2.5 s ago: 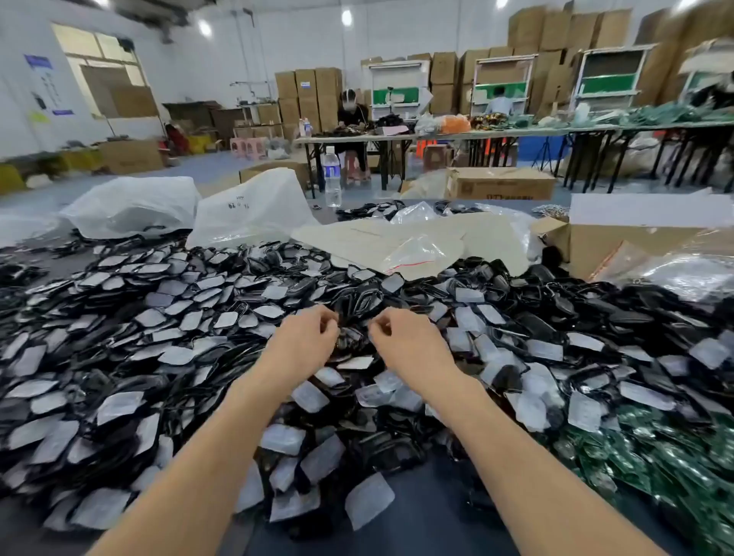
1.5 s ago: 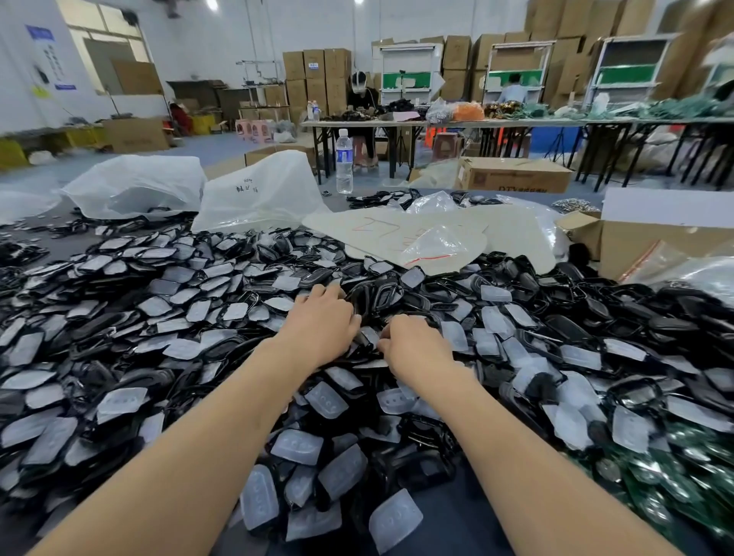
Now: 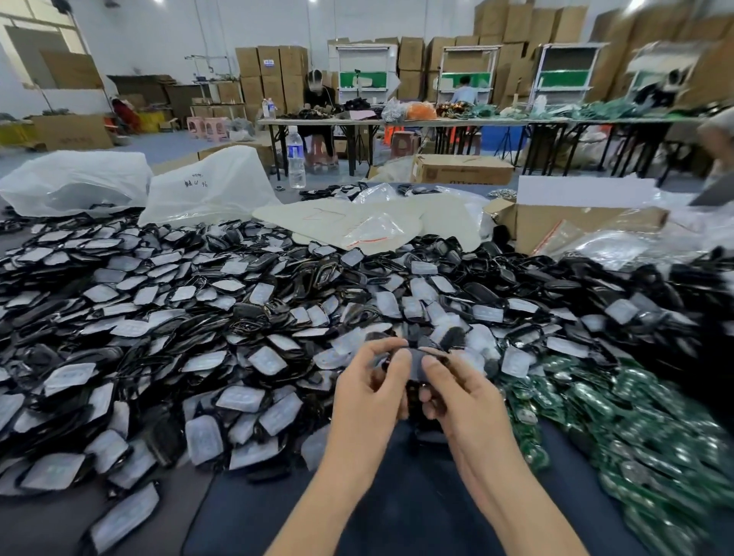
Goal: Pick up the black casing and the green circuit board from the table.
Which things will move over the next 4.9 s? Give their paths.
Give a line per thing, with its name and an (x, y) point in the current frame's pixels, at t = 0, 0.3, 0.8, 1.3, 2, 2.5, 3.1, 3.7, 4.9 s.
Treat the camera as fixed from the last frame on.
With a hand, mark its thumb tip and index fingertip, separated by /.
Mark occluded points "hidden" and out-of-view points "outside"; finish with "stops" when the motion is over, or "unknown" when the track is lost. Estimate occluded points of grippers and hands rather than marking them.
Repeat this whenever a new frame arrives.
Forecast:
casing half with translucent button cover: (415, 366) (431, 400) (434, 404) (433, 408) (440, 409) (434, 408) (436, 410) (402, 444) (399, 469)
left hand: (403, 354)/(411, 350) (423, 388)/(433, 397) (426, 399)/(446, 399) (423, 416)/(450, 397) (437, 422)/(451, 415) (421, 418)/(439, 408) (406, 404)/(432, 397) (390, 434)/(399, 434) (543, 397)/(540, 366)
right hand: (425, 361)/(411, 357) (441, 397)/(432, 397) (445, 403)/(431, 404) (444, 404)/(439, 407) (431, 409)/(444, 403) (450, 413)/(440, 399) (456, 408)/(447, 405) (477, 405)/(470, 396) (537, 279)/(524, 276)

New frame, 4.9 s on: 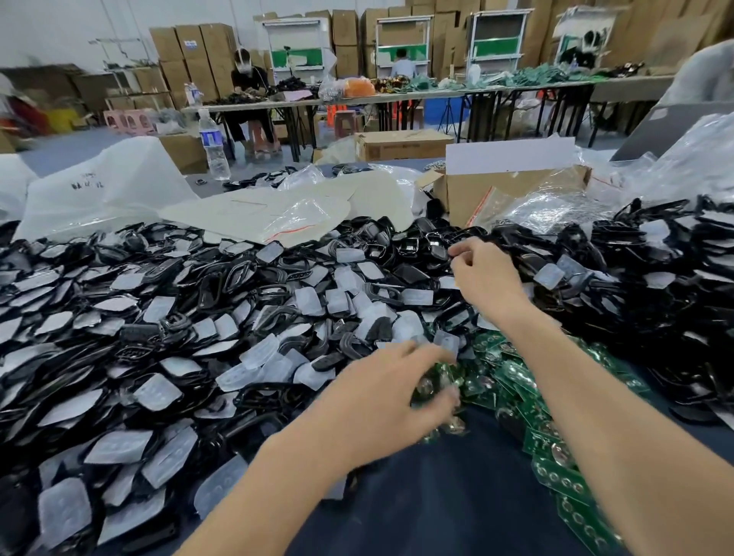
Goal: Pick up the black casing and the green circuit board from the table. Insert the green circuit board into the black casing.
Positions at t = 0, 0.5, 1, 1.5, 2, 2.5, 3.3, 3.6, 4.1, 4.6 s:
green circuit board: (431, 387) (276, 297) (297, 293) (322, 300) (326, 303) (316, 296) (328, 298) (333, 302) stops
black casing shell: hidden hidden (407, 249) (384, 294) (389, 294) (375, 307) (348, 297) (343, 297) (336, 300) (336, 301)
left hand: (461, 390)/(461, 352) (263, 290)/(291, 288) (289, 289)/(311, 291) (316, 297)/(312, 296) (316, 298)/(312, 298) (308, 292)/(309, 286) (320, 299)/(318, 297) (317, 299)/(317, 295) (319, 299)/(311, 300) (321, 300)/(314, 300)
right hand: (460, 254)/(449, 251) (398, 276)/(411, 265) (409, 251)/(399, 239) (383, 274)/(349, 284) (399, 275)/(352, 282) (373, 286)/(356, 281) (362, 300)/(367, 288) (356, 303)/(358, 286) (350, 306)/(351, 294) (350, 306)/(351, 294)

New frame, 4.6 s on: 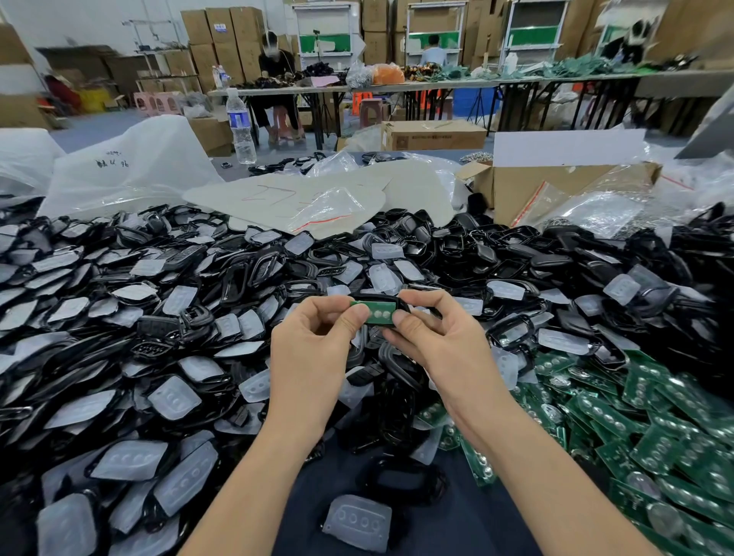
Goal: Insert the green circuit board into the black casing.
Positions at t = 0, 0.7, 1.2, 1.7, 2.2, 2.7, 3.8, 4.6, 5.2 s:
casing half with translucent button cover: (358, 523) (358, 523) (358, 523) (358, 523) (367, 524) (361, 538) (388, 306) (396, 301) (399, 302)
green circuit board: (376, 312) (371, 311) (376, 310) (391, 324) (420, 307) (432, 308) (424, 312) (434, 314) (441, 303)
black casing shell: (380, 307) (376, 308) (377, 308) (388, 321) (421, 310) (432, 312) (429, 312) (437, 314) (444, 303)
left hand: (362, 304)/(353, 304) (363, 299)/(351, 301) (367, 301)/(363, 301) (375, 317)/(373, 307) (372, 505)/(366, 460) (376, 525)/(354, 500) (391, 298)/(381, 290) (403, 309)/(391, 276) (401, 308)/(398, 272)
right hand: (395, 314)/(397, 300) (388, 314)/(392, 301) (389, 315)/(398, 302) (377, 329)/(380, 313) (417, 312)/(424, 306) (427, 309)/(421, 278) (408, 306)/(396, 288) (409, 306)/(408, 296) (433, 288)/(419, 282)

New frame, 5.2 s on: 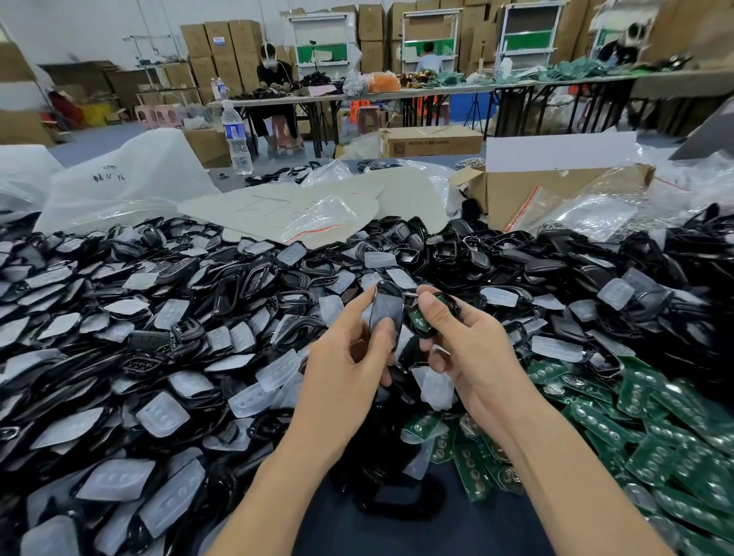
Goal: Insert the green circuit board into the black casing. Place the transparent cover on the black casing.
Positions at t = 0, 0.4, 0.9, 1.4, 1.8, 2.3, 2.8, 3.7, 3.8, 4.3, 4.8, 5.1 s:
casing half with translucent button cover: (387, 313) (378, 310) (385, 312) (383, 314) (383, 314) (401, 316) (407, 313) stops
green circuit board: (430, 313) (420, 325) (417, 326) (410, 331) (404, 330) hidden hidden hidden hidden hidden hidden hidden
black casing shell: (432, 313) (422, 325) (418, 326) (411, 330) (406, 329) (409, 317) (415, 313) (407, 315) stops
left hand: (390, 319)/(386, 282) (383, 313)/(376, 280) (385, 318)/(378, 282) (385, 327)/(378, 277) (385, 333)/(382, 286) (381, 337)/(398, 290) (394, 332)/(401, 293) (396, 333)/(398, 316) (396, 335)/(401, 316) (397, 332)/(399, 312) stops
right hand: (421, 298)/(408, 291) (406, 315)/(414, 287) (399, 318)/(387, 314) (392, 327)/(382, 332) (399, 321)/(379, 336) (393, 321)/(377, 334) (400, 307)/(384, 308) (397, 314)/(388, 288) (394, 318)/(388, 290) (395, 319)/(391, 292) (399, 316)/(390, 303) (398, 313)/(390, 304)

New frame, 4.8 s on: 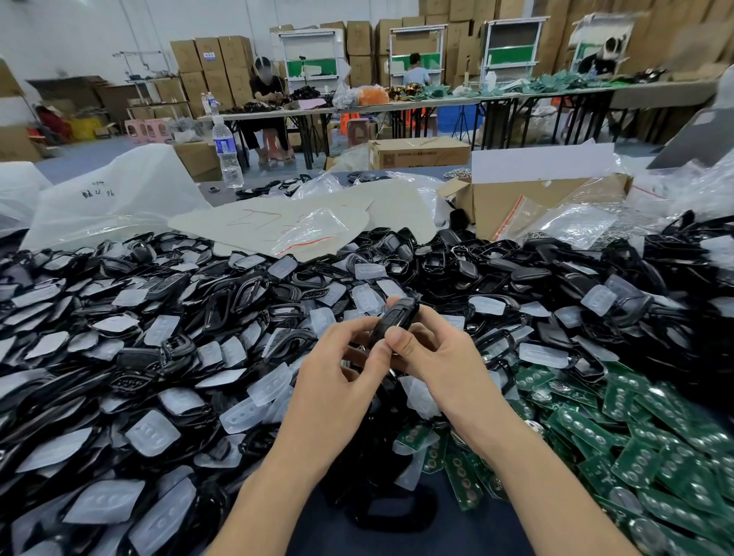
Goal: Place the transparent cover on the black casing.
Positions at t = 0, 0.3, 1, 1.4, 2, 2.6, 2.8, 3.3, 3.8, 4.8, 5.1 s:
casing half with translucent button cover: (393, 322) (393, 321) (405, 314) (396, 324) (393, 329) (391, 329) (383, 334) (385, 327) (400, 313) (395, 320) (390, 323)
black casing shell: (398, 323) (398, 322) (408, 318) (398, 328) (397, 332) (393, 334) (384, 338) (387, 333) (402, 318) (397, 325) (392, 328)
left hand: (386, 343)/(384, 322) (387, 340)/(384, 322) (394, 345)/(390, 319) (393, 345)/(384, 331) (388, 347)/(378, 347) (393, 343)/(381, 331) (387, 343)/(380, 332) (386, 341)/(377, 342) (364, 315)/(389, 343) (379, 328)/(381, 323) (384, 334)/(385, 312)
right hand: (388, 327)/(379, 315) (387, 325)/(379, 316) (404, 304)/(393, 305) (411, 302)/(381, 322) (401, 308)/(378, 330) (401, 306)/(380, 326) (389, 311)/(376, 332) (394, 310)/(382, 334) (404, 303)/(384, 311) (400, 319)/(392, 307) (394, 330)/(385, 315)

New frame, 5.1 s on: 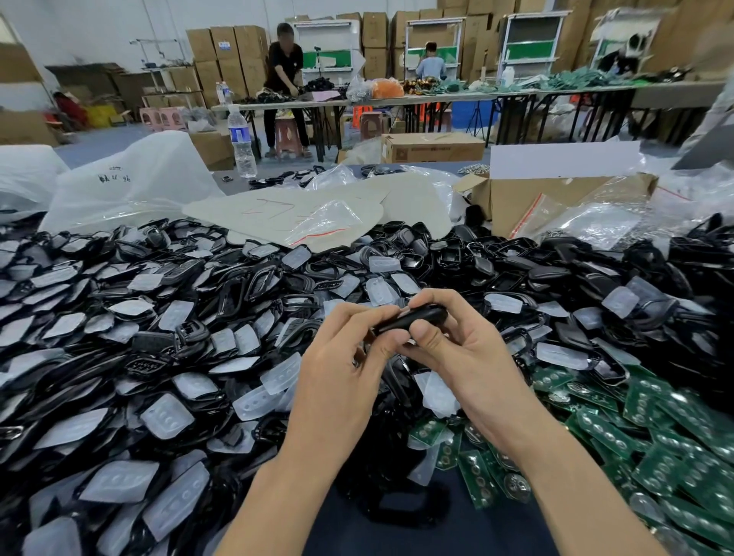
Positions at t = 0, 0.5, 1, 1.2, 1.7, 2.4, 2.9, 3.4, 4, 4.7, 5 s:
casing half with translucent button cover: (408, 316) (402, 318) (396, 311) (395, 315) (397, 318) (392, 321) (405, 324) (404, 323) (406, 326) (406, 318) (395, 315)
black casing shell: (411, 321) (404, 323) (397, 316) (396, 319) (399, 323) (394, 325) (407, 328) (407, 326) (409, 329) (407, 323) (396, 319)
left hand: (402, 327)/(403, 305) (373, 326)/(389, 313) (391, 321)/(391, 304) (394, 327)/(392, 300) (399, 330)/(398, 301) (379, 335)/(390, 316) (408, 333)/(410, 309) (391, 339)/(404, 308) (383, 341)/(406, 311) (391, 334)/(399, 308) (377, 317)/(390, 302)
right hand: (412, 323)/(403, 308) (400, 327)/(397, 310) (430, 300)/(392, 294) (419, 302)/(389, 294) (423, 308)/(388, 296) (410, 314)/(386, 303) (414, 314)/(390, 303) (417, 321)/(387, 302) (418, 322)/(387, 306) (429, 313)/(406, 297) (420, 310)/(400, 301)

